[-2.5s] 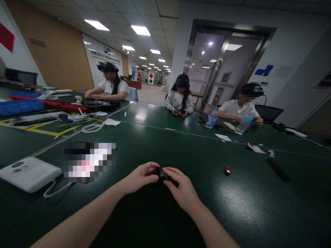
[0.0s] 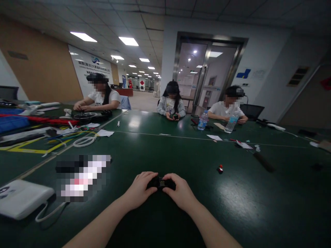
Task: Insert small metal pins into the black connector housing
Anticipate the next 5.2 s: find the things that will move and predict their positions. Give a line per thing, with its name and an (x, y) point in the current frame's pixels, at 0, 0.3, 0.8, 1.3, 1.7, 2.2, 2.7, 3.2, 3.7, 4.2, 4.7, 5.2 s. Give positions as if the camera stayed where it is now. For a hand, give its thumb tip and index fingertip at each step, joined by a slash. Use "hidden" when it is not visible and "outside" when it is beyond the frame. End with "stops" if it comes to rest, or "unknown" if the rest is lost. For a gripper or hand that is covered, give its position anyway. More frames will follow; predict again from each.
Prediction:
small metal pin piece: (162, 183) (161, 182) (160, 183) (160, 184) (161, 183) (163, 178) (172, 168) (179, 164) (181, 164) (181, 164) (173, 168) (160, 183)
right hand: (166, 189)/(162, 180) (165, 191)/(162, 180) (164, 188)/(159, 180) (163, 188)/(158, 181) (164, 188)/(158, 181) (168, 180)/(164, 172) (174, 172)/(173, 166) (181, 168)/(180, 162) (184, 166)/(181, 162) (184, 166)/(181, 162) (174, 172)/(174, 165) (163, 187)/(158, 181)

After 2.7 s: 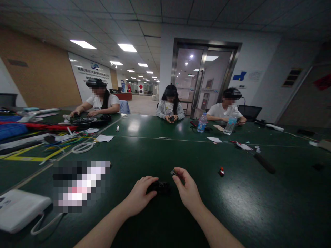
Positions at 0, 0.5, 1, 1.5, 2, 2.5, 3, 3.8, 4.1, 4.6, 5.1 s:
small metal pin piece: (173, 172) (180, 168) (182, 168) (182, 168) (174, 172) (161, 188) (161, 189) (162, 188) (162, 185) (161, 186) (162, 189)
right hand: (175, 177)/(173, 170) (181, 172)/(181, 166) (184, 170)/(181, 166) (185, 170)/(182, 166) (175, 176)/(175, 169) (164, 193)/(159, 187) (165, 192)/(159, 187) (166, 196)/(161, 182) (169, 192)/(164, 179) (165, 193)/(161, 182) (165, 193)/(160, 185)

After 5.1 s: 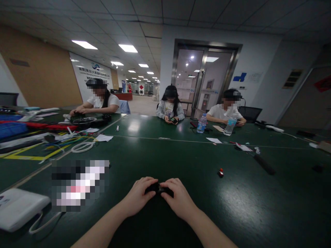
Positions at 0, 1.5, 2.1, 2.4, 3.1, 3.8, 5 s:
small metal pin piece: (160, 189) (159, 189) (160, 190) (163, 183) (172, 172) (181, 170) (186, 169)
left hand: (153, 193)/(159, 182) (153, 191)/(159, 180) (155, 190)/(159, 178) (155, 190)/(160, 178) (155, 186)/(157, 175) stops
right hand: (163, 193)/(158, 185) (164, 193)/(157, 185) (163, 194)/(158, 186) (165, 188)/(161, 181) (175, 175)/(173, 169) (184, 170)/(182, 166) (189, 168)/(188, 167)

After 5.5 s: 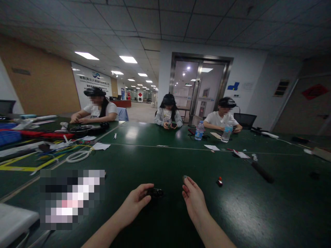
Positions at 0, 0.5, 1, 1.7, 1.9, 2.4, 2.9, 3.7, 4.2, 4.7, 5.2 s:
black connector housing: (154, 192) (154, 193) (155, 193) (155, 197) (155, 197) (157, 200) (155, 200) (158, 199) stops
small metal pin piece: (185, 178) (184, 179) (169, 182) (158, 197) (158, 199) (159, 200) (159, 201) (160, 198) stops
left hand: (152, 198)/(155, 186) (152, 198)/(155, 186) (152, 198)/(156, 187) (151, 201)/(157, 191) (151, 201)/(157, 191) (151, 205)/(158, 189) (151, 205)/(158, 189) (151, 203)/(157, 191) stops
right hand: (186, 178)/(187, 177) (186, 178)/(186, 177) (171, 186)/(170, 180) (161, 202)/(158, 196) (161, 204)/(158, 197) (162, 205)/(157, 199) (161, 206)/(158, 200) (165, 207)/(160, 195) (165, 204)/(160, 194) stops

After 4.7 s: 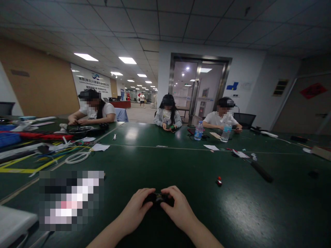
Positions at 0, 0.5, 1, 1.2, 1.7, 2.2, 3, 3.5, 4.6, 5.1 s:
small metal pin piece: (159, 196) (159, 198) (158, 200) (158, 200) (158, 201) (159, 198) (171, 181) (176, 178) (178, 177) (180, 178)
right hand: (164, 204)/(160, 193) (162, 205)/(159, 194) (162, 204)/(158, 196) (161, 204)/(157, 196) (161, 205)/(157, 197) (163, 202)/(158, 194) (174, 185)/(172, 177) (178, 181)/(177, 174) (180, 181)/(179, 174) (180, 181)/(180, 173)

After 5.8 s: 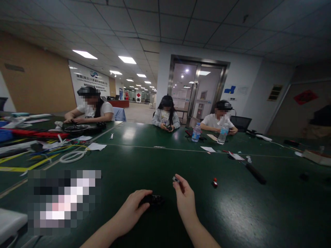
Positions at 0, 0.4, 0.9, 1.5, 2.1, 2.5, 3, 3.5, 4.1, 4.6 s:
small metal pin piece: (175, 179) (176, 179) (174, 179) (154, 198) (154, 201) (154, 201) (154, 202) (155, 201) (155, 203) (155, 200)
right hand: (176, 182)/(176, 175) (175, 182)/(176, 175) (173, 182)/(175, 175) (157, 202)/(153, 197) (158, 204)/(153, 200) (157, 203)/(151, 199) (156, 207)/(152, 201) (156, 209)/(152, 199) (156, 208)/(153, 201) (156, 211)/(155, 196)

